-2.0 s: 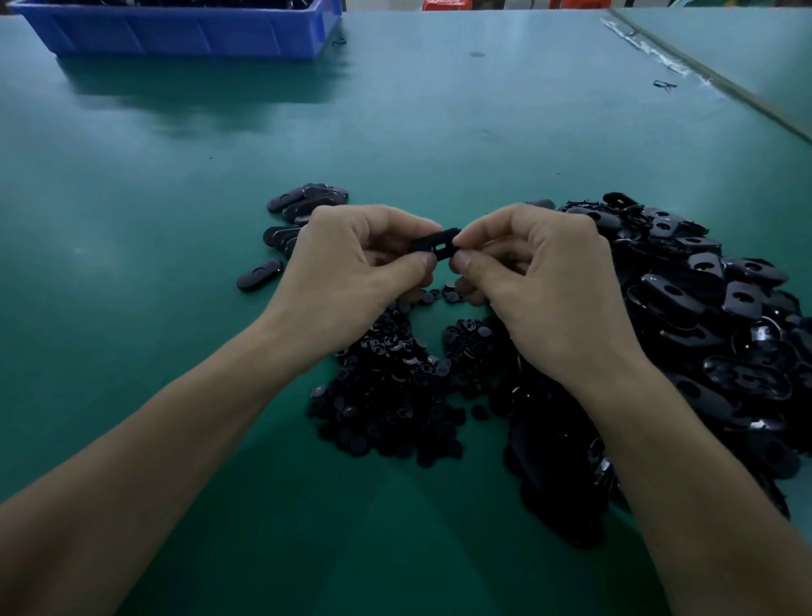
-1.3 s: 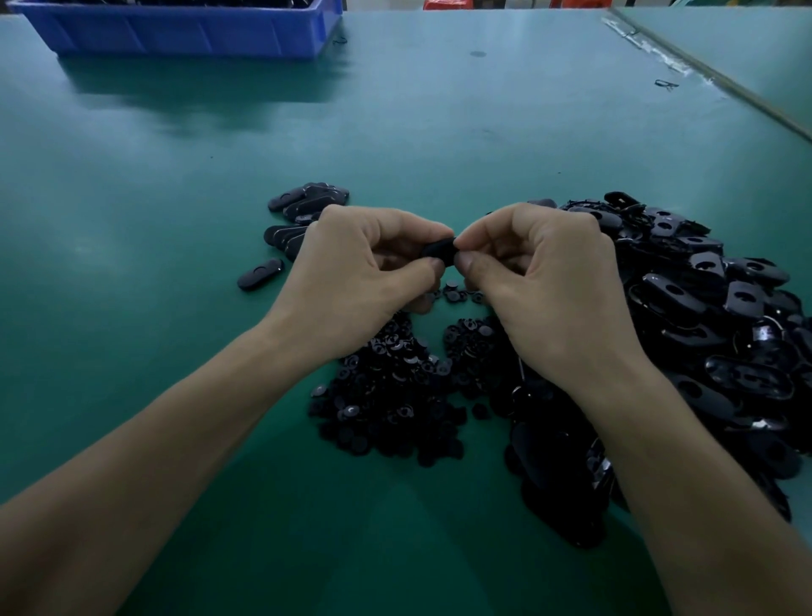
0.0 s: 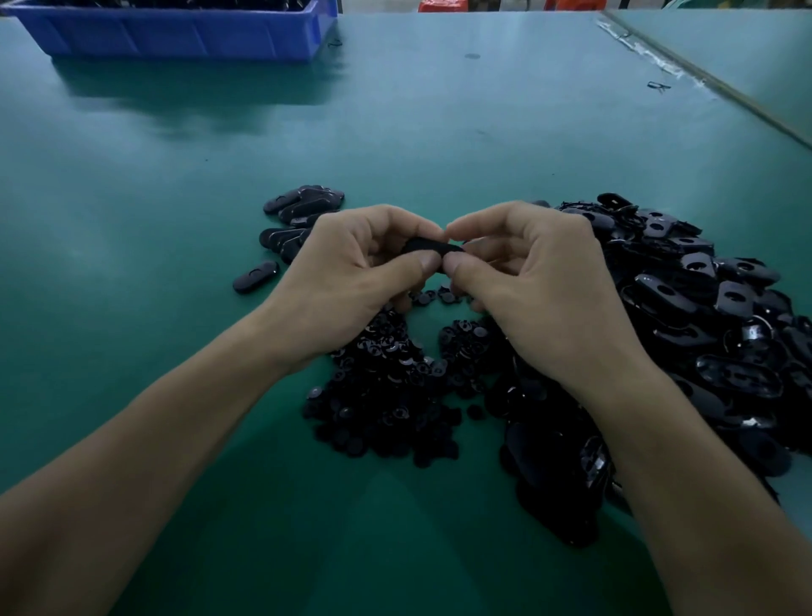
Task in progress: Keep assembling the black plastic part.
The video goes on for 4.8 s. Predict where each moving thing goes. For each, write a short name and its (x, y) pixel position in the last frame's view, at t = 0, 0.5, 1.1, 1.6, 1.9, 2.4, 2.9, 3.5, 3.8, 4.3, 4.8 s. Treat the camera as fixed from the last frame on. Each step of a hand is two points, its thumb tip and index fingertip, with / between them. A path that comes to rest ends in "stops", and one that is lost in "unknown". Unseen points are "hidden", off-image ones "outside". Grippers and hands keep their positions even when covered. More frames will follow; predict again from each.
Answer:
black oval plastic shell: (433, 249) (433, 251) (435, 262) (374, 225) (344, 235) (332, 239) hidden hidden hidden hidden hidden
black oval plastic shell: hidden hidden hidden (479, 255) (479, 255) hidden hidden (422, 262) (424, 246) (429, 239) (393, 208)
left hand: (439, 261)/(446, 244) (432, 265)/(438, 244) (432, 274)/(440, 259) (371, 216)/(362, 205) (346, 226)/(333, 223) (344, 230)/(340, 219) (376, 240)/(379, 231) (413, 229)/(409, 215) (413, 232)/(413, 226) (435, 258)/(429, 231) (402, 214)/(404, 218)
right hand: (445, 253)/(442, 234) (443, 262)/(438, 252) (446, 266)/(438, 264) (519, 233)/(483, 200) (529, 230)/(488, 211) (484, 262)/(476, 251) (479, 258)/(471, 243) (436, 268)/(440, 221) (433, 247)/(441, 225) (441, 243)/(436, 228) (427, 277)/(423, 274)

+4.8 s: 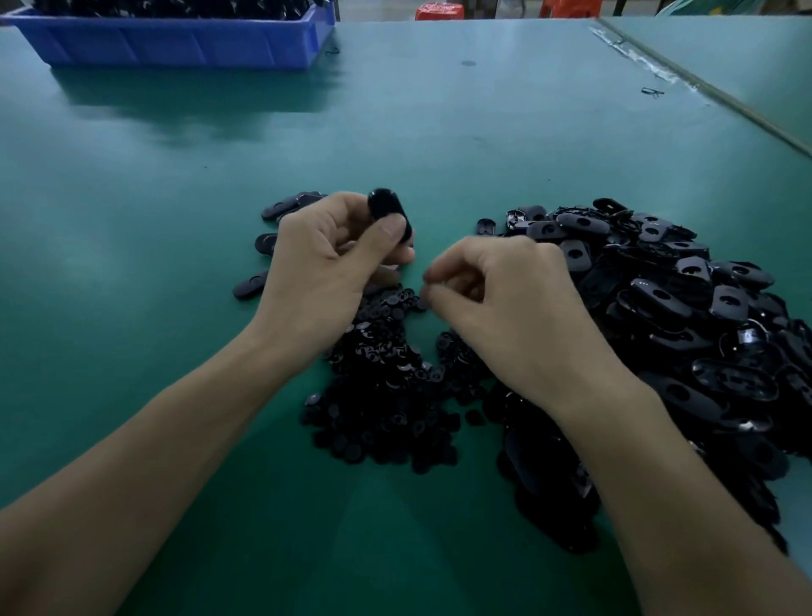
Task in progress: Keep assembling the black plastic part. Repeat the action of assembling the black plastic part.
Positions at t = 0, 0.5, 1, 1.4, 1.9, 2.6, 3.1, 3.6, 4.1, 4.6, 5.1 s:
black oval plastic shell: (390, 216) (380, 207) (393, 213) (396, 218) (414, 238) (434, 248) (436, 248) (419, 245) (435, 254) (435, 257) (436, 262)
small black round button: hidden hidden (415, 334) (409, 321) (430, 279) hidden hidden hidden hidden hidden hidden
left hand: (398, 221)/(401, 226) (382, 222)/(389, 178) (391, 220)/(394, 197) (392, 221)/(400, 203) (414, 237)/(418, 236) (429, 267)/(438, 230) (437, 271)/(448, 235) (431, 257)/(436, 237) (432, 266)/(435, 236) (440, 273)/(438, 242) (439, 274)/(435, 248)
right hand: (424, 284)/(420, 280) (412, 339)/(406, 338) (422, 323)/(407, 325) (417, 314)/(393, 314) (433, 279)/(426, 279) (447, 248)/(448, 244) (444, 255)/(446, 249) (437, 259)/(426, 248) (446, 262)/(436, 242) (447, 268)/(449, 264) (446, 267)/(448, 265)

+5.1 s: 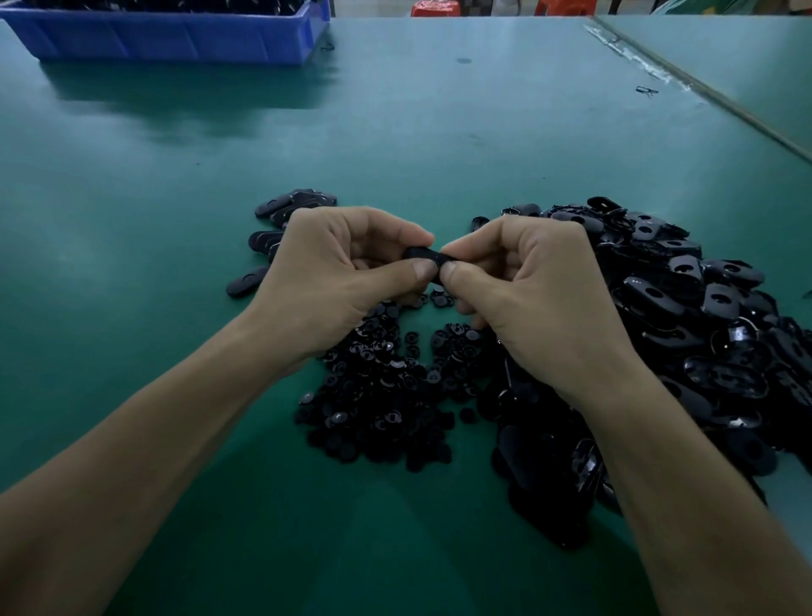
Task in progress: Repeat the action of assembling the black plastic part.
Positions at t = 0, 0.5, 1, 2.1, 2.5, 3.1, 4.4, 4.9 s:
black oval plastic shell: (430, 259) (356, 220) (327, 238) hidden hidden hidden hidden hidden
black oval plastic shell: (489, 310) (489, 310) (486, 303) (429, 264) (429, 245) (437, 244) (415, 231) (401, 228)
left hand: (433, 271)/(429, 246) (348, 219)/(346, 203) (333, 229)/(321, 214) (422, 222)/(435, 269) (418, 237)/(415, 232) (427, 248)/(429, 225) (397, 228)/(397, 216) (386, 229)/(383, 217)
right hand: (440, 265)/(442, 263) (515, 229)/(489, 212) (485, 293)/(492, 282) (440, 239)/(432, 252) (436, 258)/(434, 217) (454, 241)/(460, 244) (419, 315)/(418, 316) (415, 284)/(401, 291)

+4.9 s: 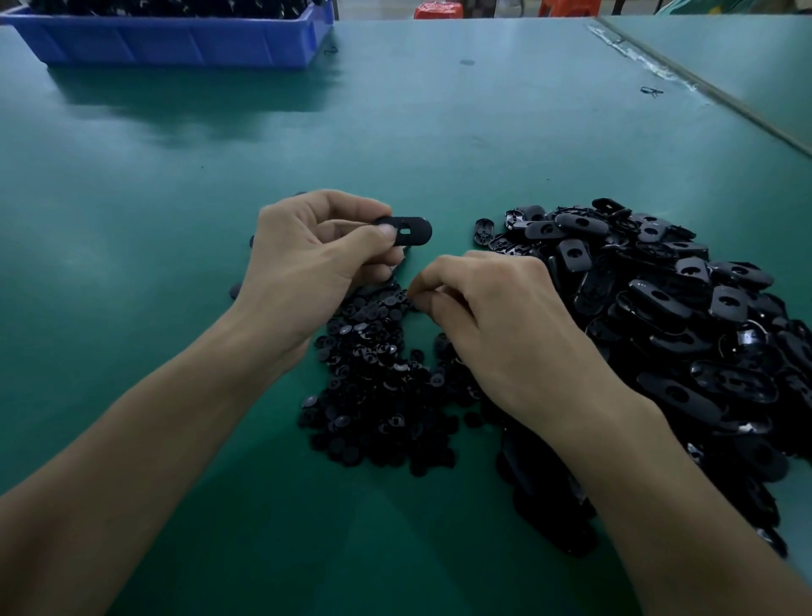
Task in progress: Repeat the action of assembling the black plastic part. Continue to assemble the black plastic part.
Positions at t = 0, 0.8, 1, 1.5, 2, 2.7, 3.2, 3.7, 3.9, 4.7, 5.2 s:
black oval plastic shell: (403, 231) (410, 240) (421, 248) (436, 255) (437, 255) (432, 260) (439, 249) (438, 248) (437, 252) (432, 252) (432, 242)
small black round button: (412, 306) (446, 260) (442, 253) hidden hidden hidden (467, 236) (450, 247) hidden hidden hidden
left hand: (389, 232)/(386, 221) (398, 241)/(396, 228) (405, 249)/(405, 232) (431, 263)/(431, 239) (437, 268)/(437, 243) (436, 283)/(443, 251) (419, 254)/(426, 238) (424, 246)/(430, 240) (429, 253)/(437, 240) (437, 264)/(447, 234) (434, 255)/(443, 226)
right hand: (418, 288)/(404, 294) (437, 265)/(437, 255) (445, 255)/(439, 249) (446, 252)/(447, 247) (447, 260)/(448, 258) (443, 265)/(447, 261) (469, 237)/(474, 235) (449, 251)/(451, 248) (450, 255)/(448, 248) (442, 263)/(451, 258) (446, 250)/(447, 242)

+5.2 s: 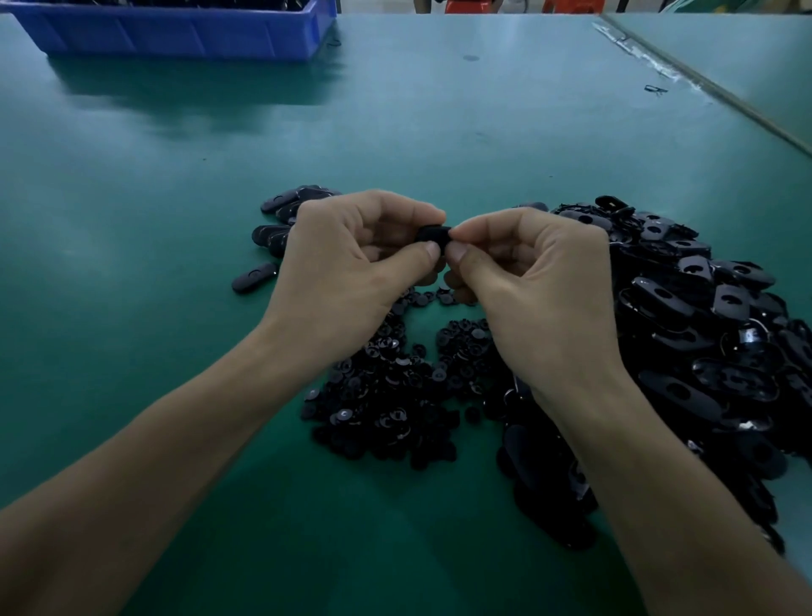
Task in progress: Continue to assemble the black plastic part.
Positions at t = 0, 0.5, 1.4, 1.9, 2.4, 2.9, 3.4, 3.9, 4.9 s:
black oval plastic shell: (435, 236) (434, 243) (436, 242) (425, 243) (435, 246) (439, 260) (441, 261) (439, 262) (352, 248)
left hand: (437, 249)/(446, 220) (434, 252)/(445, 227) (436, 258)/(444, 231) (441, 249)/(442, 229) (436, 257)/(444, 231) (441, 270)/(441, 249) (440, 271)/(443, 252) (439, 274)/(439, 258) (368, 241)/(350, 234)
right hand: (449, 244)/(450, 236) (453, 245)/(448, 240) (451, 243)/(478, 253) (448, 261)/(439, 258) (449, 252)/(438, 235) (453, 255)/(443, 252) (448, 268)/(446, 258) (453, 267)/(440, 259) (509, 262)/(498, 244)

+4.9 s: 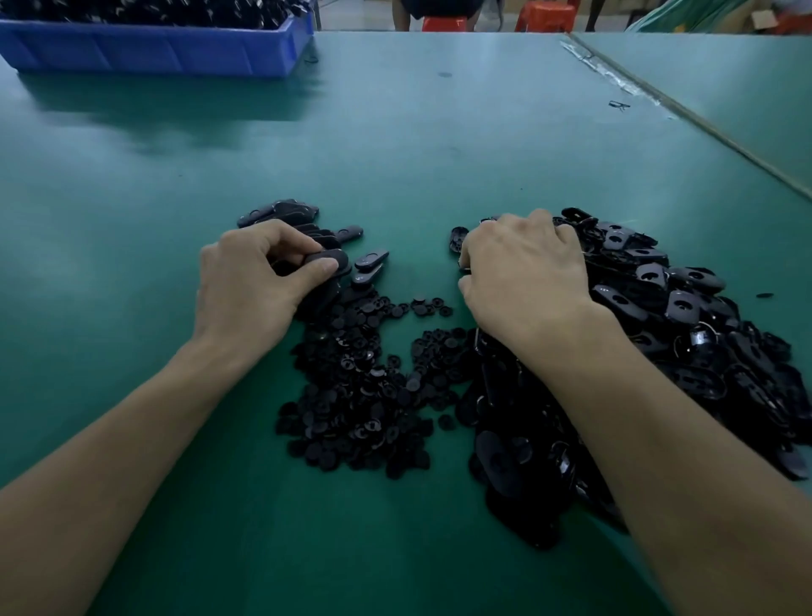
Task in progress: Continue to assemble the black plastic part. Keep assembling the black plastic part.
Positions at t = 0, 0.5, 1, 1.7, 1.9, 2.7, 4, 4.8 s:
black oval plastic shell: hidden (451, 242) (409, 253) (394, 272) (373, 250) (383, 255) (400, 258) (405, 267)
left hand: (339, 255)/(321, 249) (343, 240)/(338, 244) (413, 277)/(408, 258) (405, 259)/(403, 235) (370, 238)/(362, 232) (372, 244)/(372, 236) (395, 270)/(395, 247) (406, 276)/(412, 249)
right hand: (476, 273)/(466, 255) (440, 243)/(428, 225) (416, 250)/(423, 246) (430, 257)/(407, 230) (398, 307)/(396, 306) (385, 338)/(388, 342) (414, 256)/(409, 253) (416, 268)/(422, 267)

